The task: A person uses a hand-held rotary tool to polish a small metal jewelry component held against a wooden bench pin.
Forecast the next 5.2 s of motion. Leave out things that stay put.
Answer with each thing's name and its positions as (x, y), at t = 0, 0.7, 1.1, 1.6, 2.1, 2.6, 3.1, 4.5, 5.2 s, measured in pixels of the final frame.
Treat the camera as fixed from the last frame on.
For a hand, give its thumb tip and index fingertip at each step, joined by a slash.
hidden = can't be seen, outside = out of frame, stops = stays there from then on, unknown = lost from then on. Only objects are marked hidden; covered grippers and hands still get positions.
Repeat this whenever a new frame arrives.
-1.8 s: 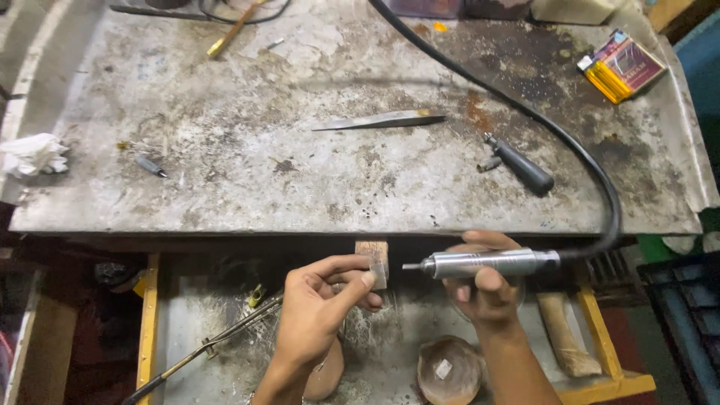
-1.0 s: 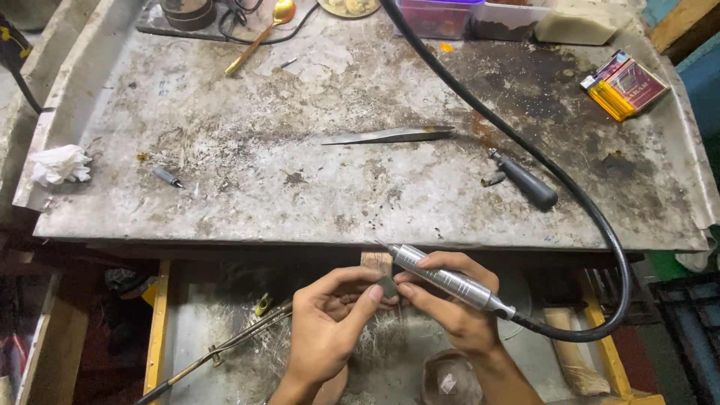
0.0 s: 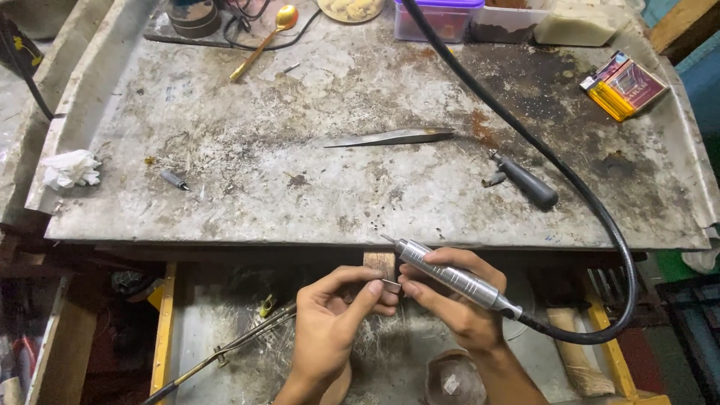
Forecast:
silver rotary tool handpiece with black flexible shaft: (453, 277) (457, 276) (449, 280) (477, 277) (467, 272) stops
right hand: (408, 291)/(426, 261) (408, 287)/(425, 258) (404, 283)/(414, 261) (454, 279)/(445, 266) (446, 267)/(440, 267) (444, 267)/(437, 265) stops

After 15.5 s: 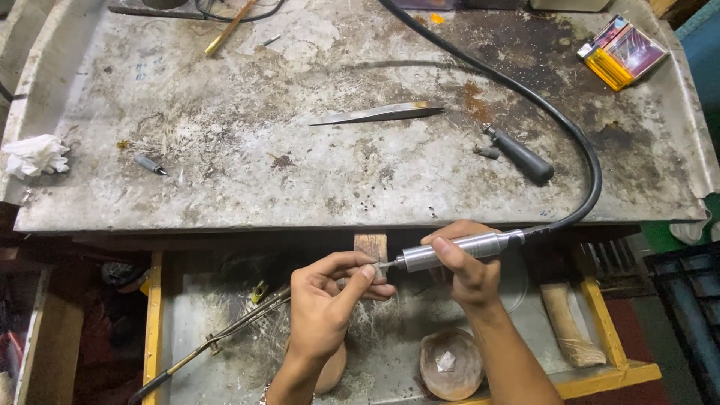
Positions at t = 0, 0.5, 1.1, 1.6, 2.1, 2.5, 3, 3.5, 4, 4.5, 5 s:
silver rotary tool handpiece with black flexible shaft: (452, 251) (454, 253) (470, 257) (471, 263) (469, 257) (465, 253) (455, 252) stops
small square metal jewelry piece: (374, 269) (373, 269) (372, 267) (365, 282) (361, 262) (363, 266) (374, 268) stops
left hand: (373, 269)/(377, 263) (374, 267)/(376, 262) (367, 268)/(374, 254) (365, 286)/(367, 282) (363, 271)/(358, 237) (367, 275)/(368, 264) (377, 270)/(381, 263) stops
right hand: (436, 243)/(425, 244) (438, 248)/(428, 247) (462, 253)/(445, 253) (466, 262)/(449, 254) (458, 252)/(443, 250) (451, 248)/(440, 245) (437, 245)/(430, 245) stops

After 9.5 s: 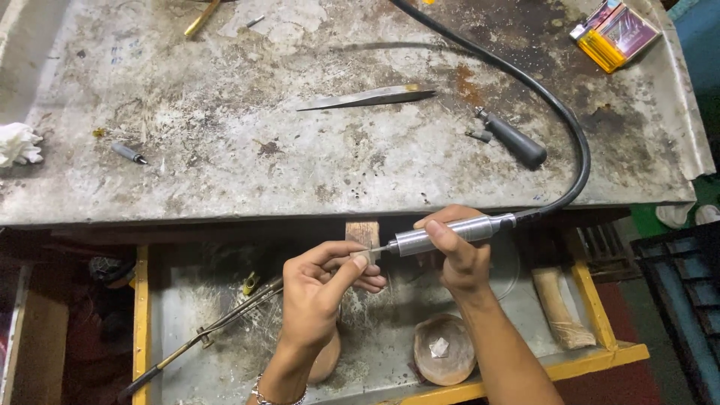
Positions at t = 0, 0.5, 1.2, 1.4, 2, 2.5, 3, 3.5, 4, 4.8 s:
silver rotary tool handpiece with black flexible shaft: (446, 235) (445, 236) (444, 236) (452, 236) (443, 236) (442, 238) (455, 241) (474, 243) (455, 238) (448, 238)
left hand: (365, 258)/(370, 252) (366, 258)/(370, 252) (365, 259)/(371, 255) (365, 256)/(371, 252) (365, 256)/(369, 250) (364, 255)/(368, 250) (365, 256)/(369, 250) (357, 268)/(359, 262) (368, 264)/(366, 258) (372, 259)/(375, 262)
right hand: (430, 227)/(419, 229) (429, 228)/(417, 229) (428, 227)/(417, 230) (440, 229)/(427, 230) (426, 227)/(416, 230) (424, 229)/(415, 232) (440, 235)/(433, 243) (477, 257)/(444, 229) (437, 240)/(430, 232) (431, 235)/(426, 232)

